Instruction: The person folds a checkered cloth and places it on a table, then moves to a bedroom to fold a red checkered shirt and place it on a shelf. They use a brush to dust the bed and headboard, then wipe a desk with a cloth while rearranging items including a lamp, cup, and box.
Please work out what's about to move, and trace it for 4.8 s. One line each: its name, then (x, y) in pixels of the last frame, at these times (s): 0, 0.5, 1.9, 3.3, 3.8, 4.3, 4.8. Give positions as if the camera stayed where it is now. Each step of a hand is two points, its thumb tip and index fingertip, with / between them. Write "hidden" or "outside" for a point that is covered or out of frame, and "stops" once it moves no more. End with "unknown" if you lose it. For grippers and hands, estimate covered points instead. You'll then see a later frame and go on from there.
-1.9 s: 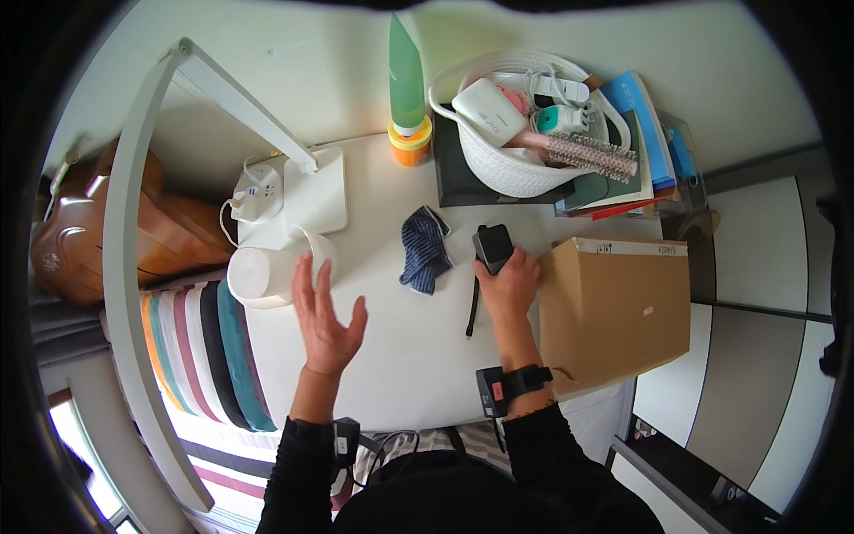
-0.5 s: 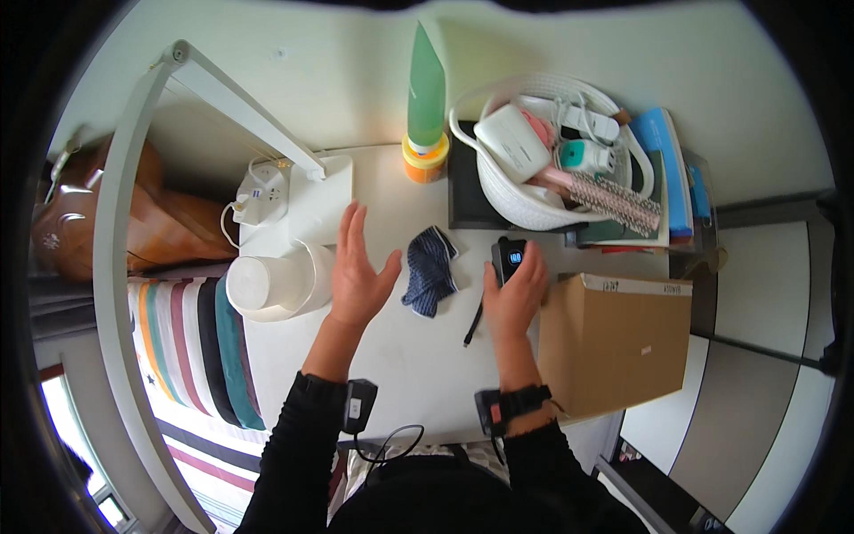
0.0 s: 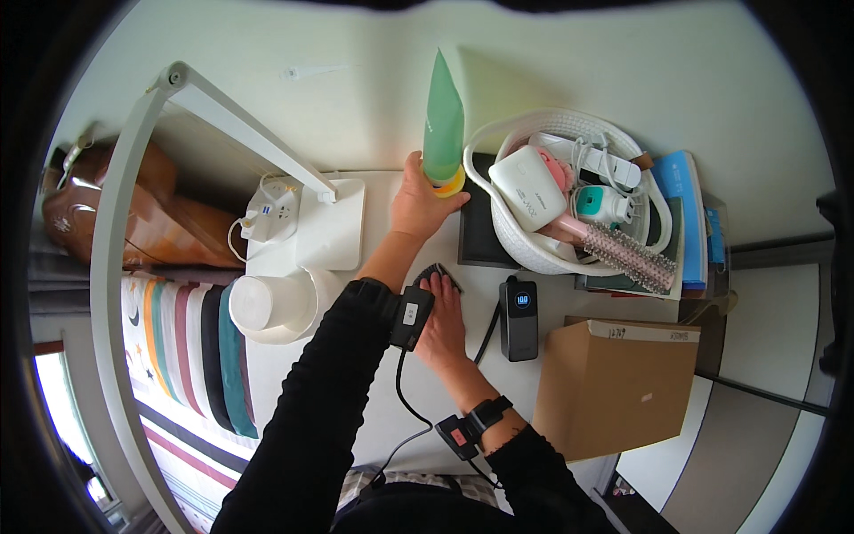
blue striped cloth: (435, 279) (413, 237) (454, 337) (523, 321) (440, 375) (537, 382) (415, 335)
black power bank with strap: (519, 319) (519, 319) (519, 319) (342, 369) (330, 380) (317, 392) (304, 405)
green squeeze tube: (443, 120) (360, 109) (439, 121) (438, 122) (438, 122) (401, 164) (431, 387)
orange jar with yellow lid: (447, 184) (399, 174) (437, 187) stops
left hand: (467, 198)/(426, 155) (420, 177)/(381, 150) (454, 213)/(407, 169) (339, 387)/(326, 368) (428, 278)/(383, 221) (384, 160)/(426, 167) (383, 393)/(454, 377)
right hand: (416, 313)/(423, 281) (394, 260)/(395, 232) (429, 362)/(453, 332) (501, 334)/(521, 313) (455, 381)/(445, 365) (577, 405)/(551, 363) (422, 370)/(435, 288)

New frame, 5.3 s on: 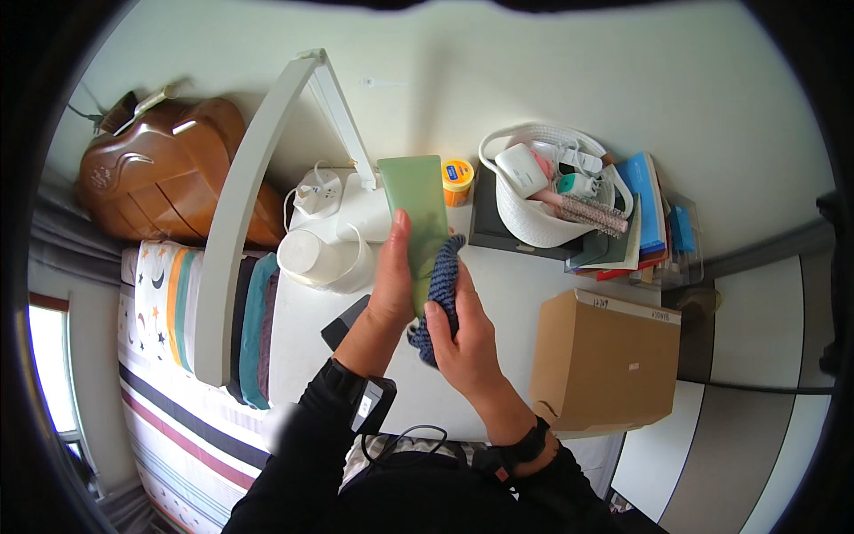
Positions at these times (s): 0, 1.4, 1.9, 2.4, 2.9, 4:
blue striped cloth: (440, 296) (448, 332) (451, 329) (458, 292) (480, 289) (471, 262)
green squeeze tube: (419, 224) (433, 261) (391, 214) (392, 237) stops
orange jar with yellow lid: (456, 182) (456, 182) (456, 182) (456, 182) (454, 187) (467, 304)
left hand: (395, 213)/(441, 221) (432, 259)/(431, 245) (395, 222)/(386, 203) (394, 249)/(373, 227) (458, 214)/(426, 182) (480, 315)/(468, 270)
right hand: (435, 303)/(456, 259) (455, 295)/(435, 303) (459, 308)/(437, 318) (473, 272)/(449, 276) (500, 268)/(476, 265) (477, 250)/(473, 243)

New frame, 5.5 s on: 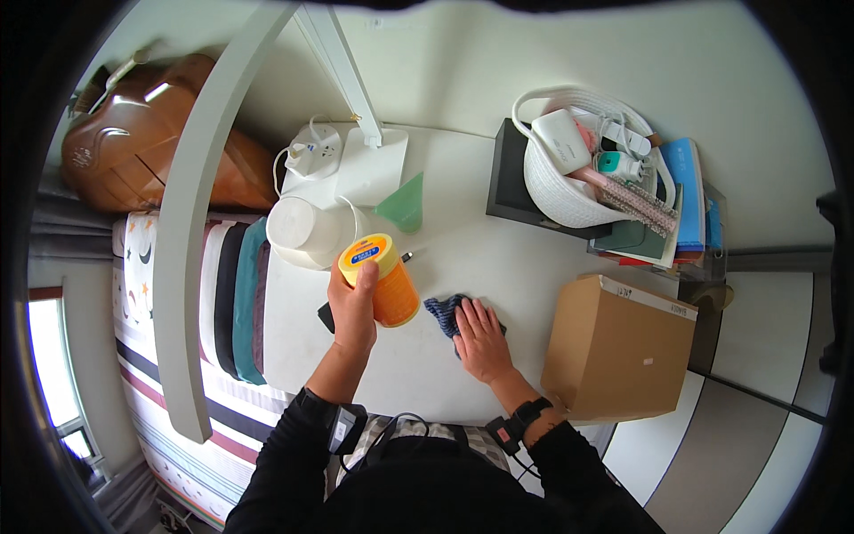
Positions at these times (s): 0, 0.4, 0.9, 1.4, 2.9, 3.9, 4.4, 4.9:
blue striped cloth: (456, 315) (446, 185) (438, 139) (473, 142) (491, 305) (495, 312) (478, 272) (475, 261)
black power bank with strap: (327, 316) (327, 316) (327, 316) (327, 316) (327, 316) (357, 298) (372, 289) (438, 155)
orange jar with yellow lid: (380, 280) (398, 272) (398, 277) (427, 272) (473, 140) stops
left hand: (371, 260)/(366, 247) (411, 279)/(380, 236) (410, 281)/(385, 239) (451, 289)/(421, 225) (422, 241)/(400, 221) (496, 91)/(470, 69) (381, 301)/(374, 250) (452, 166)/(418, 138)
right hand: (457, 332)/(460, 303) (439, 197)/(440, 172) (424, 146)/(420, 130) (453, 160)/(475, 142) (479, 331)/(492, 305) (483, 332)/(494, 305) (477, 287)/(476, 266) (474, 277)/(473, 257)

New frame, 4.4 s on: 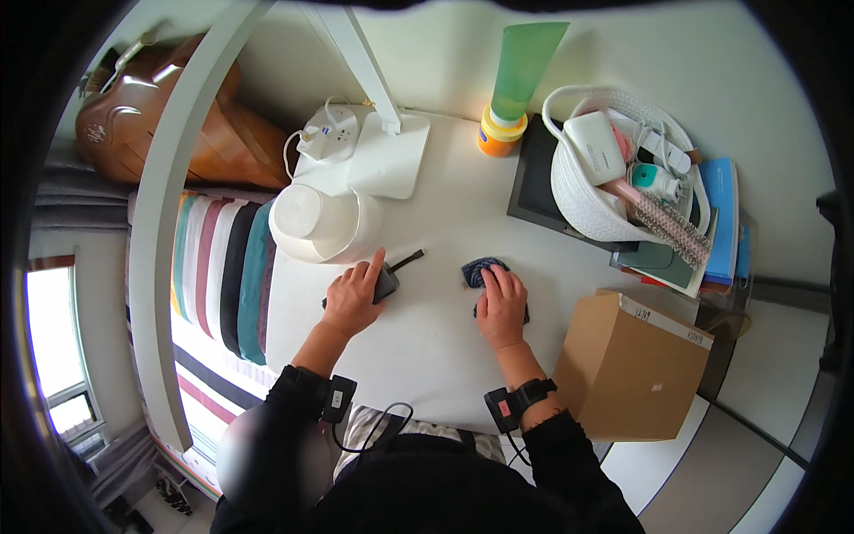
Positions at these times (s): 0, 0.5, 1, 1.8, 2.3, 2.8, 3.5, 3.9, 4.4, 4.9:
blue striped cloth: (488, 279) (486, 269) (448, 340) (143, 85) (123, 422) (184, 499) (265, 458) (221, 327) (119, 80) (117, 415)
black power bank with strap: (376, 286) (456, 148) (448, 160) stops
left hand: (382, 302)/(378, 248) (469, 161)/(433, 129) (430, 226)/(411, 196) (105, 491)/(122, 448) (125, 487)/(145, 471) (98, 467)/(123, 421) (217, 492)/(235, 483) (114, 493)/(125, 429) (107, 495)/(110, 413) (139, 484)/(133, 441)
right hand: (486, 295)/(486, 273) (483, 284)/(484, 263) (443, 362)/(442, 344) (76, 132)/(93, 99) (125, 500)/(110, 477) outside (221, 533)/(224, 528) (108, 411)/(94, 340) (60, 180)/(73, 120) (116, 504)/(98, 466)

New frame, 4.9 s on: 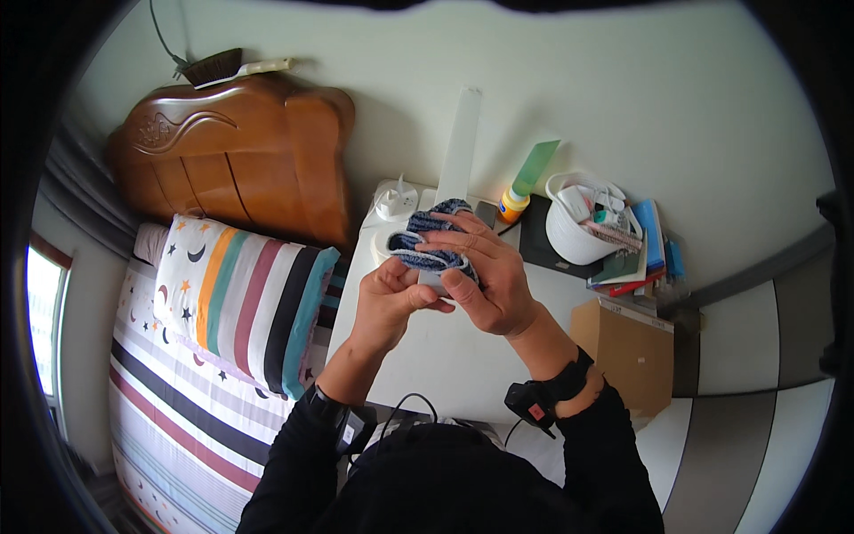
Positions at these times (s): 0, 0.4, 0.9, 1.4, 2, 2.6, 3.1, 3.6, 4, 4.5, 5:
blue striped cloth: (431, 238) (481, 338) (444, 350) (450, 343) (450, 343) (453, 344) (496, 327) (545, 305) (460, 349) (544, 371) (544, 371)
white plastic cup with handle: (387, 243) (387, 243) (387, 243) (428, 245) (421, 278) (489, 243) (521, 235) stops
left hand: (432, 291)/(436, 259) (363, 262)/(403, 254) (425, 264)/(408, 221) (427, 248)/(423, 220) (433, 284)/(441, 228) (496, 245)/(497, 204) (527, 249)/(529, 209) (427, 291)/(423, 269) (477, 317)/(476, 304) (607, 369)/(592, 365) (618, 365)/(601, 359)
right hand: (446, 273)/(431, 245) (513, 315)/(479, 324) (424, 369)/(423, 351) (466, 230)/(468, 239) (441, 219)/(425, 237) (458, 362)/(450, 343) (479, 337)/(477, 318) (530, 302)/(541, 289) (437, 359)/(440, 340) (554, 400)/(555, 388) (677, 371)/(676, 372)

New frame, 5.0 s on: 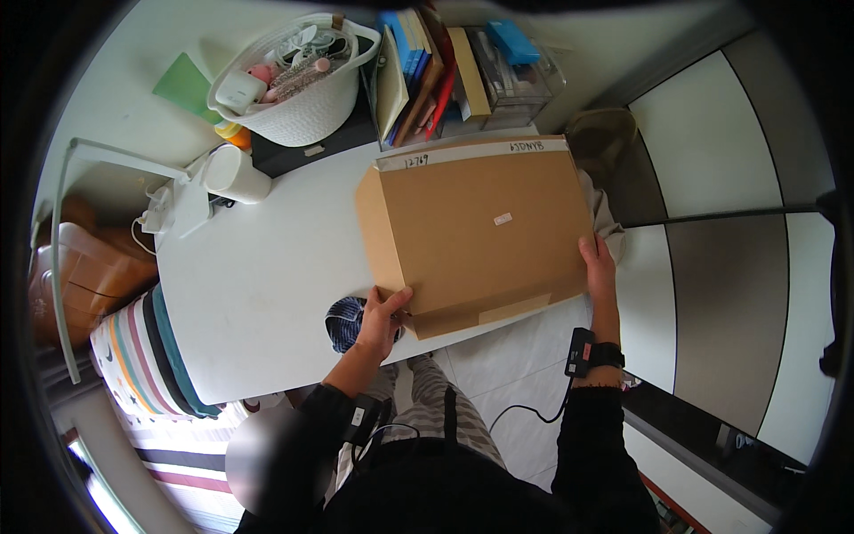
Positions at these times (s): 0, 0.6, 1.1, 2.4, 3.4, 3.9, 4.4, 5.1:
blue striped cloth: (347, 323) (352, 326) (356, 328) (348, 184) (520, 246) (408, 233) (407, 233) (392, 216)
brown cardboard box: (480, 234) (395, 282) (219, 361) (236, 318) (190, 310) stops
white woven basket of items: (294, 83) (294, 83) (294, 83) (294, 83) (294, 83) (288, 94) (274, 105) (179, 331)
left hand: (407, 291)/(398, 280) (293, 358)/(308, 325) (190, 448)/(198, 435) (199, 379)/(183, 381) (282, 303)/(248, 266) (223, 115)/(234, 112) (187, 176)/(191, 147) (170, 396)/(162, 373)
right hand: (581, 237)/(589, 232) (527, 325)/(522, 298) (317, 370)/(307, 345) (309, 214)/(305, 187) (479, 232)/(499, 208) (354, 245)/(358, 208) (354, 252)/(356, 213) (327, 225)/(326, 208)

